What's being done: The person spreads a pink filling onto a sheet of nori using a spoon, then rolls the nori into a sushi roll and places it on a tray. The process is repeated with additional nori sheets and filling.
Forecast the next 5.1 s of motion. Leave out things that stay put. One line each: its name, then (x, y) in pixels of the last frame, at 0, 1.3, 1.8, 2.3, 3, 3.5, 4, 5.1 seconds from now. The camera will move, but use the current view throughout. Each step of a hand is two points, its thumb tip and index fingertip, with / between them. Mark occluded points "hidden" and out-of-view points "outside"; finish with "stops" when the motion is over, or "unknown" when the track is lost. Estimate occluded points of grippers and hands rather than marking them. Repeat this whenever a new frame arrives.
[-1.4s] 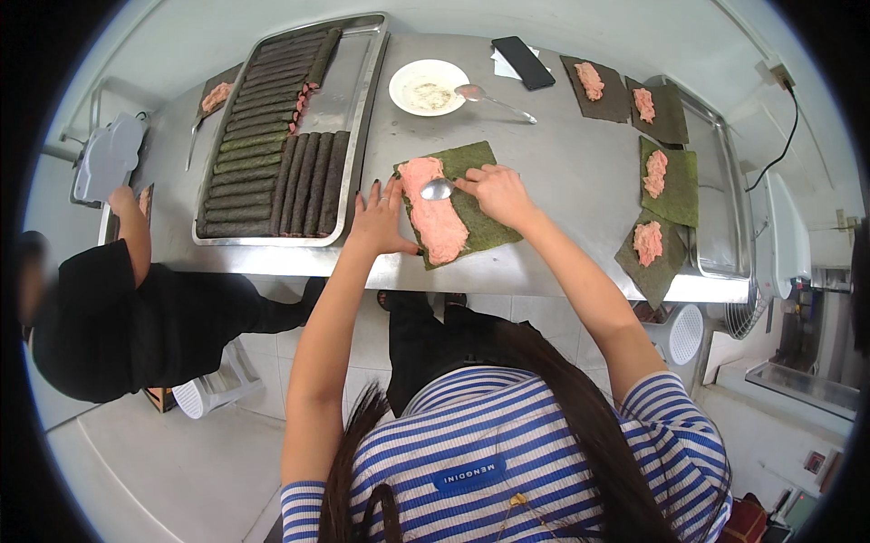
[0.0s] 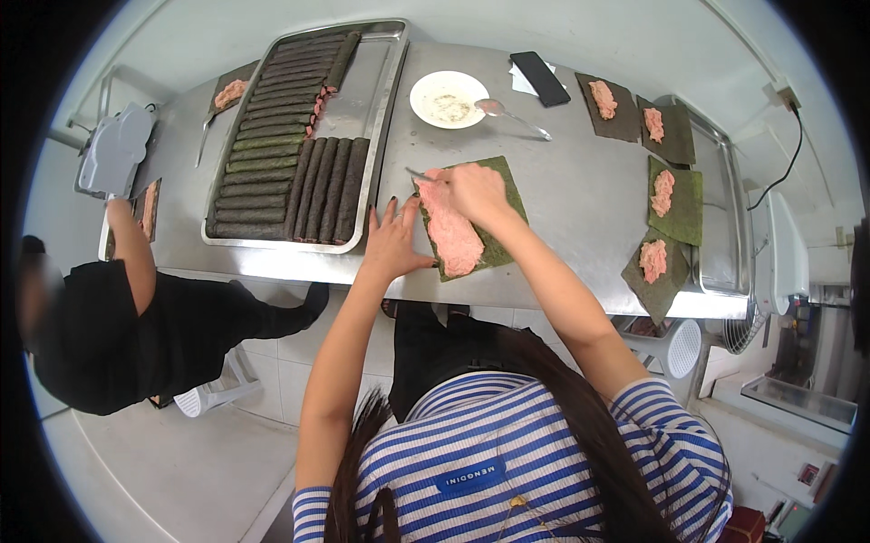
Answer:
metal spoon: (432, 181) (477, 162) (473, 181) (496, 254) (497, 266) (489, 270) (490, 259) (475, 217)
right hand: (443, 188)/(441, 184) (491, 167)/(473, 162) (495, 192)/(477, 181) (519, 269)/(501, 255) (513, 287)/(504, 273) (494, 293)/(494, 276) (496, 284)/(498, 265) (481, 237)/(477, 221)

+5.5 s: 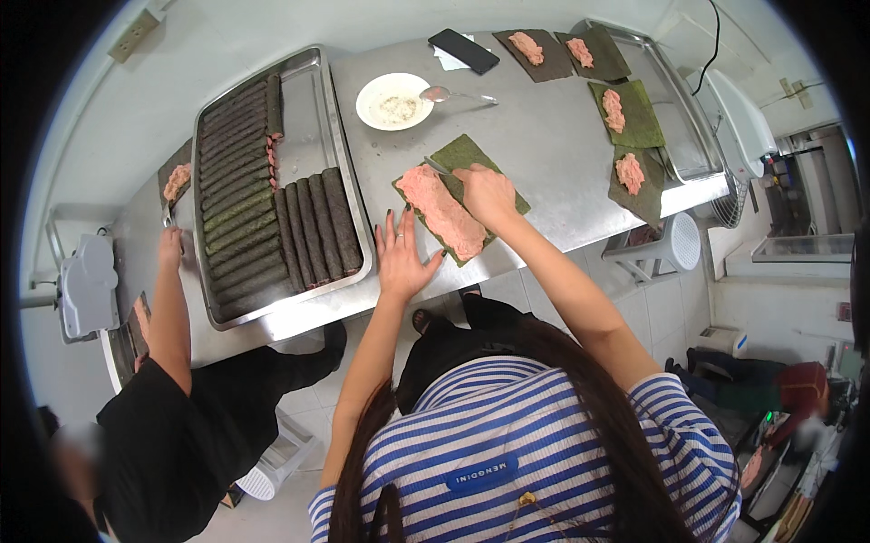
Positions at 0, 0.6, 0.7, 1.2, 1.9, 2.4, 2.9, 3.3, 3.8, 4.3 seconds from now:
metal spoon: (453, 174) (439, 172) (438, 175) (453, 171) (459, 194) (447, 195) (448, 197) (455, 184) (486, 220) (487, 252)
right hand: (468, 187)/(460, 182) (455, 183)/(442, 176) (453, 182)/(444, 177) (468, 176)/(457, 173) (481, 199)/(463, 197) (464, 198)/(454, 197) (462, 205)/(456, 197) (472, 191)/(461, 188) (506, 230)/(489, 224) (506, 271)/(491, 252)

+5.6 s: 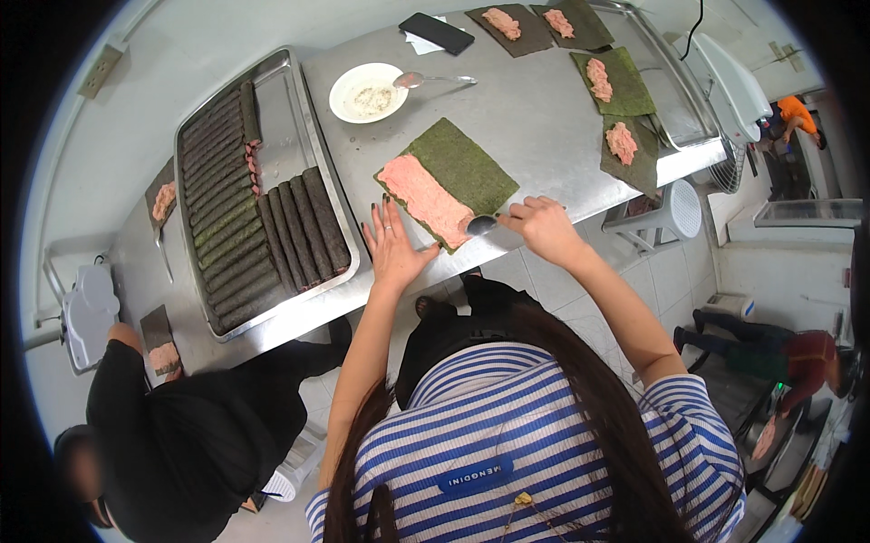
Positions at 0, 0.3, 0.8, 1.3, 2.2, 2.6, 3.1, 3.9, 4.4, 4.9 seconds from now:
metal spoon: (504, 219) (491, 226) (500, 204) (436, 168) (449, 177) (443, 178) (415, 144) (412, 141) (429, 148) (436, 135)
right hand: (517, 230)/(507, 221) (505, 239)/(496, 229) (517, 209)/(504, 206) (457, 168)/(440, 171) (467, 169)/(452, 173) (460, 169)/(440, 175) (429, 142)/(416, 146) (421, 148)/(423, 146) (441, 151)/(442, 150) (447, 141)/(447, 140)

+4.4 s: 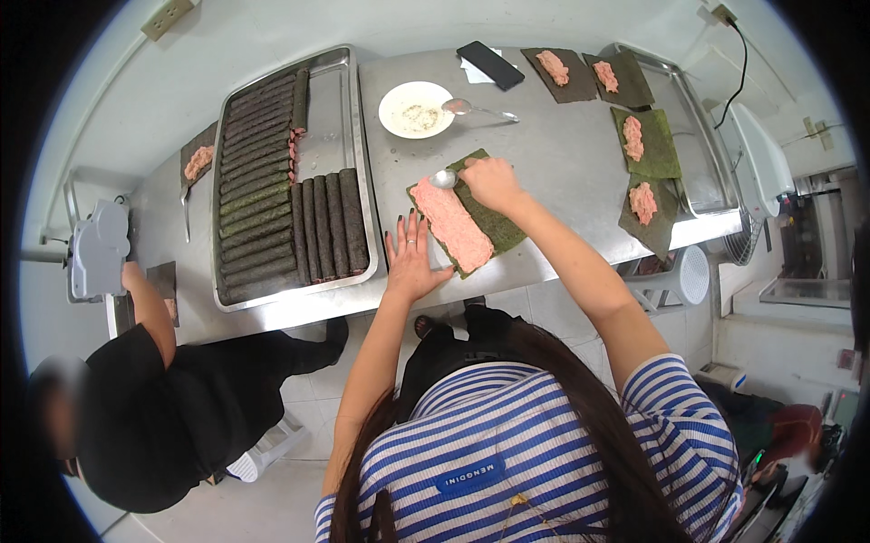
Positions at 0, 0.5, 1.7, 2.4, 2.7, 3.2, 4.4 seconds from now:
metal spoon: (462, 175) (471, 164) (452, 198) (475, 215) (485, 203) (462, 166) (467, 190)
right hand: (473, 180)/(474, 179) (480, 171)/(480, 171) (469, 204)/(468, 206) (496, 220)/(478, 219) (505, 206)/(486, 204) (476, 166)/(464, 166) (484, 191)/(472, 190)

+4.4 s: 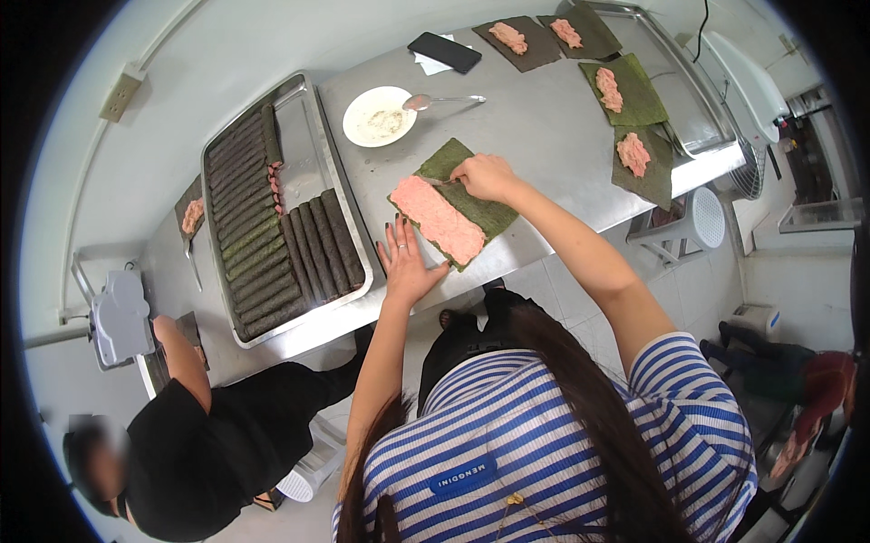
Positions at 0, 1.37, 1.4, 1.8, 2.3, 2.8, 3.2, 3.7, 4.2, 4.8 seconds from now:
metal spoon: (450, 182) (481, 247) (486, 240) (477, 243) (458, 232) (444, 223) (438, 202) (411, 213) (459, 223) (490, 254)
right hand: (467, 179)/(456, 180) (506, 259)/(490, 247) (505, 252)/(490, 239) (493, 254)/(478, 241) (473, 239)/(465, 228) (454, 230)/(453, 219) (448, 213)/(441, 199) (433, 209)/(423, 206) (471, 226)/(471, 226) (510, 252)/(494, 248)

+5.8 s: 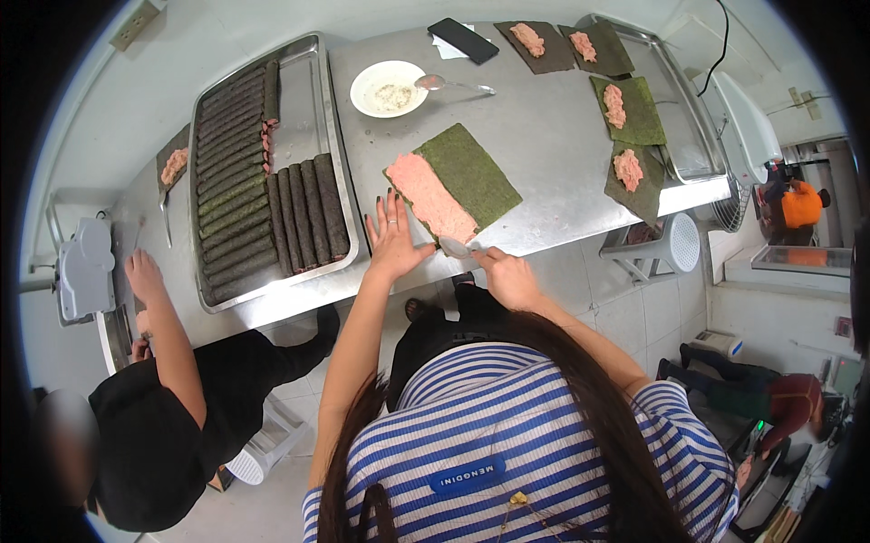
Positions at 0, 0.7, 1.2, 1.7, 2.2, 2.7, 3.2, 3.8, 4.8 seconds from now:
metal spoon: (474, 254) (493, 249) (505, 230) (491, 213) (433, 147) (423, 148) (421, 150) (448, 119) (431, 157)
right hand: (492, 270)/(477, 255) (504, 262)/(493, 249) (519, 240)/(507, 231) (508, 213)/(492, 211) (449, 145)/(432, 147) (441, 139)/(426, 143) (426, 145)/(411, 150) (460, 126)/(451, 127) (442, 164)/(440, 160)

